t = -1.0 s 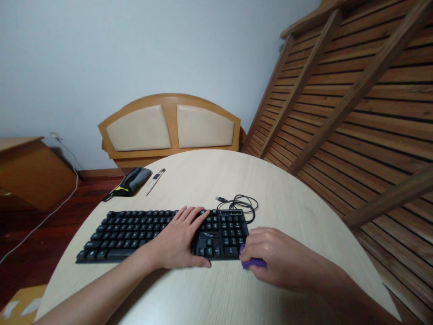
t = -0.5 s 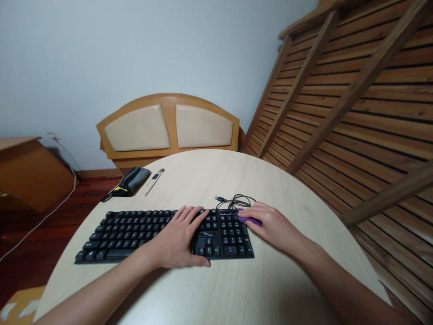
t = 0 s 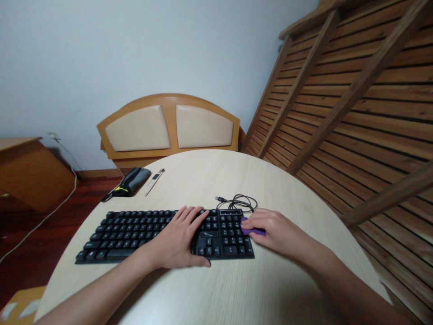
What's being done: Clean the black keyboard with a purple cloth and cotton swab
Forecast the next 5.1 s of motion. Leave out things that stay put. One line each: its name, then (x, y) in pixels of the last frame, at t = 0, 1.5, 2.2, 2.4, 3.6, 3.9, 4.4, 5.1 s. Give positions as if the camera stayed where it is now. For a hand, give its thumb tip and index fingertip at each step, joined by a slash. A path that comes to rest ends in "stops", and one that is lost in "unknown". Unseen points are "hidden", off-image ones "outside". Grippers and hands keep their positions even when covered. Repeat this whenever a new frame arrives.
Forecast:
black wired keyboard: (169, 236) (169, 236) (172, 237) (173, 236) (176, 238) (179, 239) (194, 242) (195, 241)
purple cloth: (250, 229) (248, 249) (239, 225) (241, 237) (243, 257) (248, 256) (257, 238) (247, 247)
left hand: (210, 272)/(211, 212) (210, 271)/(212, 212) (213, 277)/(214, 215) (213, 278)/(214, 215) (217, 278)/(217, 217) (219, 279)/(220, 217) (215, 284)/(219, 219) (217, 282)/(220, 219)
right hand: (249, 230)/(241, 232) (246, 253)/(236, 258) (236, 228)/(229, 226) (237, 238)/(230, 239) (242, 260)/(230, 262) (249, 262)/(234, 264) (252, 240)/(244, 240) (244, 247)/(235, 249)

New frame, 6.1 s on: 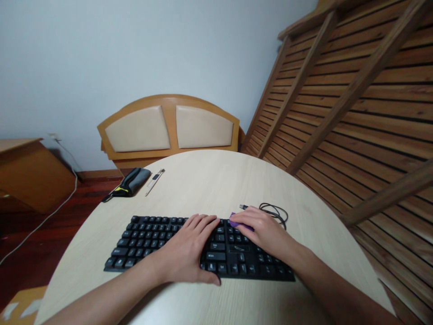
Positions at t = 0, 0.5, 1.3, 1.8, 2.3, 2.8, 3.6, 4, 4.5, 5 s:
black wired keyboard: (200, 245) (201, 244) (205, 247) (206, 248) (205, 248) (205, 248) (206, 249) (207, 241) (211, 226) (210, 224)
purple cloth: (239, 224) (244, 239) (233, 227) (228, 241) (258, 202) (285, 190) hidden hidden (294, 183) (294, 183)
left hand: (220, 283)/(222, 220) (220, 281)/(222, 219) (225, 289)/(226, 217) (215, 287)/(217, 220) (214, 287)/(218, 220) (212, 286)/(217, 219) (213, 286)/(218, 219) (218, 275)/(217, 215) (217, 238)/(215, 198) (153, 188)/(149, 190)
right hand: (237, 225)/(230, 222) (239, 238)/(231, 237) (231, 229)/(222, 225) (229, 248)/(223, 247) (259, 198)/(254, 195) (284, 187)/(283, 183) unknown

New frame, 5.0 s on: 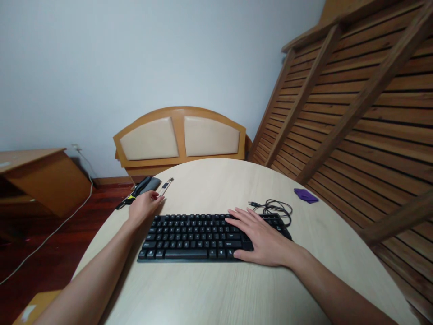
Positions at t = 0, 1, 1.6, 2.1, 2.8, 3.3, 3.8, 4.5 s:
black wired keyboard: (217, 237) (224, 230) (222, 227) stops
long white cotton swab: (165, 190) (182, 196) (186, 205) (189, 215) (196, 216) (196, 215) (198, 217) (201, 218)
left hand: (162, 197)/(158, 198) (162, 204)/(164, 204) (188, 208)/(178, 219) (176, 212)/(165, 223) (184, 213)/(173, 223) (183, 216)/(193, 218) (185, 220)/(194, 220) (193, 219)/(198, 220)
right hand: (234, 258)/(226, 222) (248, 249)/(236, 217) (245, 231)/(238, 214) (245, 229)/(239, 208) (245, 229)/(239, 212) (248, 255)/(235, 217) (286, 200)/(286, 203) (272, 202)/(270, 207)

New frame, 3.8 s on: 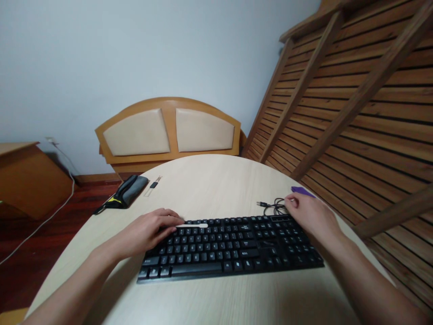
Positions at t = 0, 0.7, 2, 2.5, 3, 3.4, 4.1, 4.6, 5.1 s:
black wired keyboard: (228, 246) (228, 246) (252, 247) (254, 244) stops
long white cotton swab: (189, 226) (193, 226) (197, 220) (178, 222) (169, 223) (175, 223) (174, 222) (177, 223) (188, 224)
left hand: (175, 227)/(186, 226) (185, 225)/(190, 225) (182, 222)/(194, 218) (169, 221)/(176, 222) (162, 220)/(163, 226) (168, 223)/(167, 229) (166, 223)/(167, 227) (171, 223)/(171, 229) (180, 223)/(181, 228)
right hand: (286, 200)/(285, 203) (271, 202)/(268, 207) (262, 232)/(261, 207) (263, 226)/(264, 204) (243, 259)/(232, 220) stops

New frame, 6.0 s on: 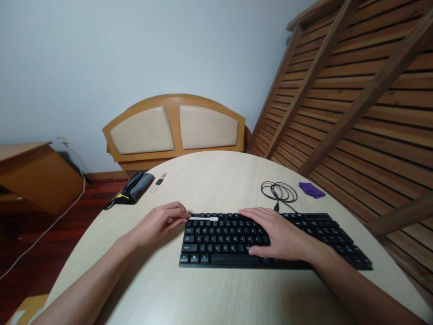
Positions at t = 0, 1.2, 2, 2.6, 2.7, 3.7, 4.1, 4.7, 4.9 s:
left hand: (186, 218)/(190, 223) (185, 221)/(200, 219) (185, 221)/(199, 220) (182, 217)/(196, 216) (181, 217)/(196, 216) (180, 216)/(192, 216) (182, 217)/(188, 219) stops

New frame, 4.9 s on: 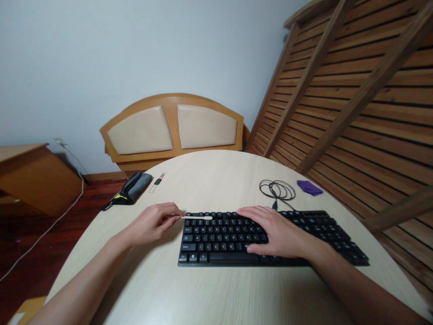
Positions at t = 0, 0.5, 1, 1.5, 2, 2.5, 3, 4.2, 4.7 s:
long white cotton swab: (194, 218) (193, 218) (194, 218) (193, 217) (193, 216) (182, 213) (190, 217) stops
left hand: (179, 217)/(186, 219) (180, 216)/(186, 221) (180, 217)/(186, 221) (179, 216)/(183, 223) (179, 215)/(183, 222) (170, 212)/(171, 216) (176, 217)/(181, 219) (176, 214)/(182, 216) (177, 213)/(182, 216)

